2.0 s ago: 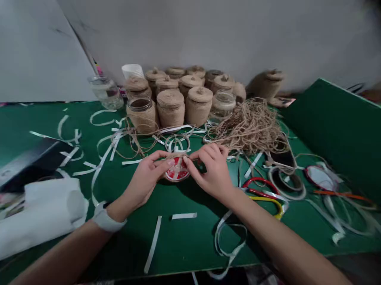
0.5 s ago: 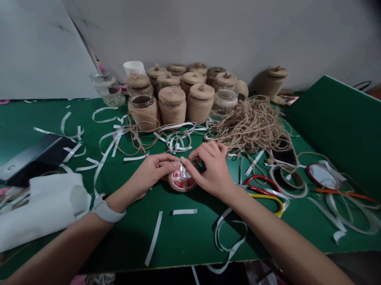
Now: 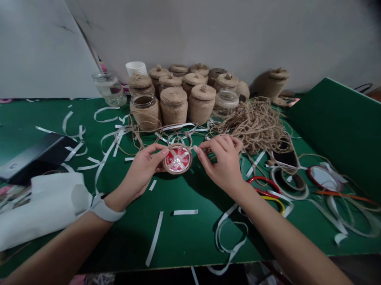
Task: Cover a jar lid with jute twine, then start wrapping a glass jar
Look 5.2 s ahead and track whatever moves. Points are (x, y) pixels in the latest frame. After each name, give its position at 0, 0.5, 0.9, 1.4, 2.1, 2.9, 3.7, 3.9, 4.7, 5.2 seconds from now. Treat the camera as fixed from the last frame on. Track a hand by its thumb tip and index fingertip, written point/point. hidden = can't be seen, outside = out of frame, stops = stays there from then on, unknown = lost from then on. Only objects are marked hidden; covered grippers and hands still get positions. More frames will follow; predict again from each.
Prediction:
red and white jar lid: (177, 159) (180, 158) (177, 160) (177, 162) (179, 166) (180, 169) (180, 171) (179, 167) (181, 169) (176, 160)
left hand: (171, 149)/(168, 152) (177, 153)/(177, 150) (175, 151)/(172, 154) (175, 152)/(171, 155) (177, 155)/(179, 154) (178, 156)/(181, 157) (180, 160)/(178, 158) (177, 155)/(173, 156) (180, 158)/(180, 156) (173, 151)/(171, 149)
right hand: (198, 147)/(200, 151) (194, 151)/(196, 154) (189, 156)/(192, 159) (191, 153)/(195, 157) (189, 154)/(194, 158) (190, 153)/(193, 155) (187, 157)/(190, 160) (190, 154)/(190, 150) (188, 156)/(189, 157) (230, 132)/(235, 136)

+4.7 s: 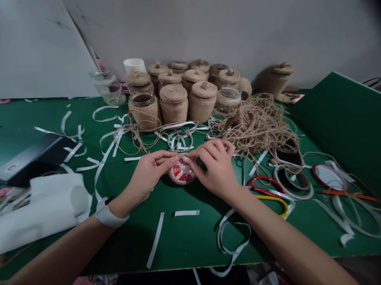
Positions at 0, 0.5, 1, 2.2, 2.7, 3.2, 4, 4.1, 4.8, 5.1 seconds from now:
red and white jar lid: (182, 169) (177, 160) (170, 160) (181, 163) (182, 167) (184, 167) (181, 166) (181, 165) (182, 165) (183, 170)
left hand: (181, 158)/(181, 156) (173, 151)/(171, 148) (165, 151)/(162, 149) (176, 154)/(175, 153) (180, 157)/(184, 153) (181, 160)/(182, 156) (179, 157)/(180, 155) (180, 158)/(180, 153) (179, 155)/(181, 151) (183, 158)/(182, 158)
right hand: (189, 156)/(190, 156) (233, 130)/(237, 134) (330, 23)/(346, 59) (193, 152)/(192, 154) (191, 156)/(188, 157) (192, 156)/(192, 158) stops

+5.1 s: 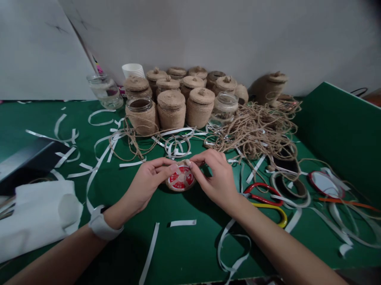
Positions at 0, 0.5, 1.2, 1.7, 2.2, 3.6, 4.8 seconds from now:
left hand: (180, 166)/(179, 165) (176, 162)/(174, 165) (179, 166)/(182, 164) (180, 167)/(185, 164) (179, 171)/(180, 177) (182, 174)/(180, 177) (177, 168)/(182, 165)
right hand: (191, 162)/(191, 165) (189, 164)/(190, 167) (191, 162)/(190, 160) (190, 164)/(190, 164) (186, 168)/(186, 169) (185, 172)/(185, 173) (188, 168)/(189, 171)

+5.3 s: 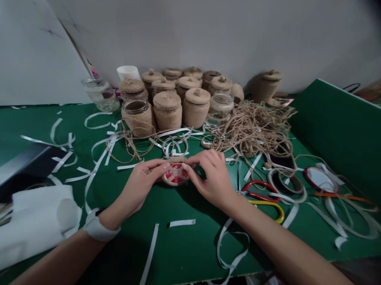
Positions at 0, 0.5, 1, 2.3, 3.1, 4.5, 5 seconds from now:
left hand: (173, 165)/(174, 165) (178, 170)/(179, 164) (176, 166)/(173, 164) (180, 172)/(180, 172) (180, 171)/(178, 173) (172, 162)/(176, 168) (176, 166)/(176, 169)

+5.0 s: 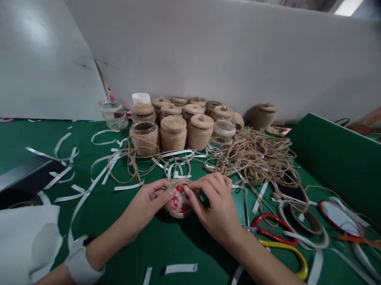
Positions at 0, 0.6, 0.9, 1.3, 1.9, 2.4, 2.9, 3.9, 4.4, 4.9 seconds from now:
red and white jar lid: (180, 199) (176, 193) (180, 194) (182, 195) (180, 196) (183, 202) (184, 206) (184, 218) (182, 207) (181, 212)
left hand: (180, 190)/(180, 193) (175, 181)/(178, 185) (176, 184)/(181, 182) (179, 191)/(180, 191) (178, 187)/(183, 183) (183, 194)/(188, 190) (185, 198)/(188, 195) (190, 205)/(184, 207) (182, 193)/(184, 193) (187, 200)/(181, 201)
right hand: (188, 189)/(188, 190) (194, 183)/(192, 182) (193, 185)/(192, 188) (191, 185)/(195, 191) (192, 189)/(188, 190) (193, 186)/(194, 198) (194, 184)/(198, 200) (187, 189)/(194, 206) (192, 189)/(190, 194) (187, 190)/(191, 201)

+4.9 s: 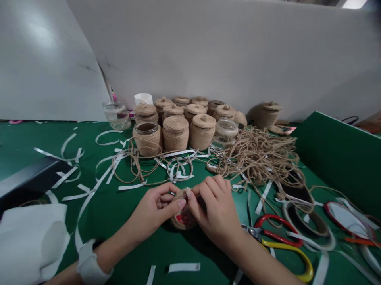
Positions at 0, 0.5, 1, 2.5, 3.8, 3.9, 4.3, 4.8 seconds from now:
red and white jar lid: (183, 211) (181, 203) (183, 206) (181, 201) (183, 204) (182, 199) (183, 200) (184, 206)
left hand: (190, 200)/(184, 201) (181, 189)/(183, 190) (184, 195)/(182, 196) (178, 188)/(174, 193) (181, 189)/(174, 198) (180, 187)/(174, 194) (183, 193)/(183, 190) (185, 193)/(186, 196)
right hand: (189, 190)/(194, 200) (192, 191)/(193, 197) (192, 189)/(196, 199) (194, 189)/(196, 198) (190, 191)/(190, 188) (192, 190)/(191, 192) stops

